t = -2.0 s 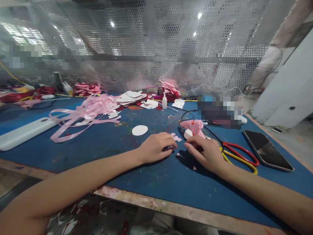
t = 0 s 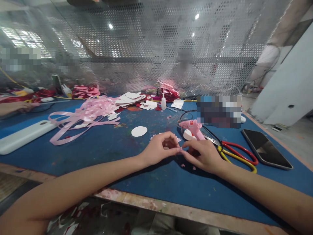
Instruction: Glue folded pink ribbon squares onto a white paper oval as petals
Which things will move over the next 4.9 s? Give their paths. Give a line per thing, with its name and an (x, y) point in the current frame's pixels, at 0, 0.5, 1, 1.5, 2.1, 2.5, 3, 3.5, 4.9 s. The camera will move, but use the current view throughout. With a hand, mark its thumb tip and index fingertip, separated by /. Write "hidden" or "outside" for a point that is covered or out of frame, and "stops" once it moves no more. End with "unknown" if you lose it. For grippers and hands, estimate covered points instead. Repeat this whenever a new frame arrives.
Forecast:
pink hot glue gun: (193, 127) (193, 127) (193, 127) (193, 127) (193, 128) (198, 129) (195, 131) (195, 132) (193, 134)
folded pink ribbon petal: (181, 150) (182, 149) (187, 160) stops
left hand: (182, 151)/(178, 146) (173, 137)/(169, 131) (168, 132)/(168, 130) (168, 139)/(171, 140) (161, 139)/(167, 133) (163, 129)/(164, 128) (163, 125)/(164, 124) (164, 128)/(164, 129) (163, 127)/(162, 124)
right hand: (183, 153)/(184, 151) (185, 152)/(183, 151) (188, 151)/(185, 151) (205, 131)/(210, 128) (189, 136)/(189, 130) (193, 135)/(194, 133) (190, 137)/(193, 137) stops

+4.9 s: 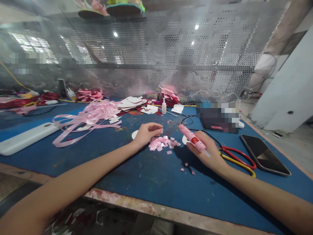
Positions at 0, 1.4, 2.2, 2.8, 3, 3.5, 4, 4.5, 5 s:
pink hot glue gun: (192, 138) (187, 147) (185, 151) (185, 151) (185, 151) (190, 136) (191, 133) stops
small pink ribbon square: (161, 131) (165, 133) (167, 135) (166, 135) (166, 136) (167, 135) (172, 142) (177, 151) (178, 149)
left hand: (164, 131)/(162, 128) (165, 133)/(160, 125) (166, 136)/(159, 126) (166, 136)/(159, 126) (166, 136)/(159, 126) (167, 136)/(159, 127) (173, 143)/(164, 132) (178, 151)/(170, 138) (177, 149)/(171, 137)
right hand: (189, 143)/(191, 144) (186, 151)/(183, 148) (184, 153)/(186, 153) (185, 151)/(187, 154) (185, 151)/(187, 154) (187, 142)/(191, 133) (188, 154)/(187, 156) (181, 153)/(179, 153) (182, 151)/(180, 153)

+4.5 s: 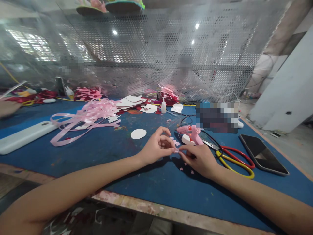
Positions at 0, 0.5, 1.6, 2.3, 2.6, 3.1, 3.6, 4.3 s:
left hand: (177, 151)/(169, 137) (176, 148)/(170, 136) (176, 152)/(173, 144) (173, 155)/(177, 153) (171, 156)/(178, 158) (174, 155)/(174, 162) (177, 157)/(174, 163) (178, 151)/(179, 151)
right hand: (180, 152)/(179, 153) (182, 151)/(179, 152) (180, 154)/(180, 155) (182, 156)/(185, 163) (180, 157)/(185, 164) (181, 156)/(186, 164) (181, 155)/(186, 162) (181, 150)/(189, 155)

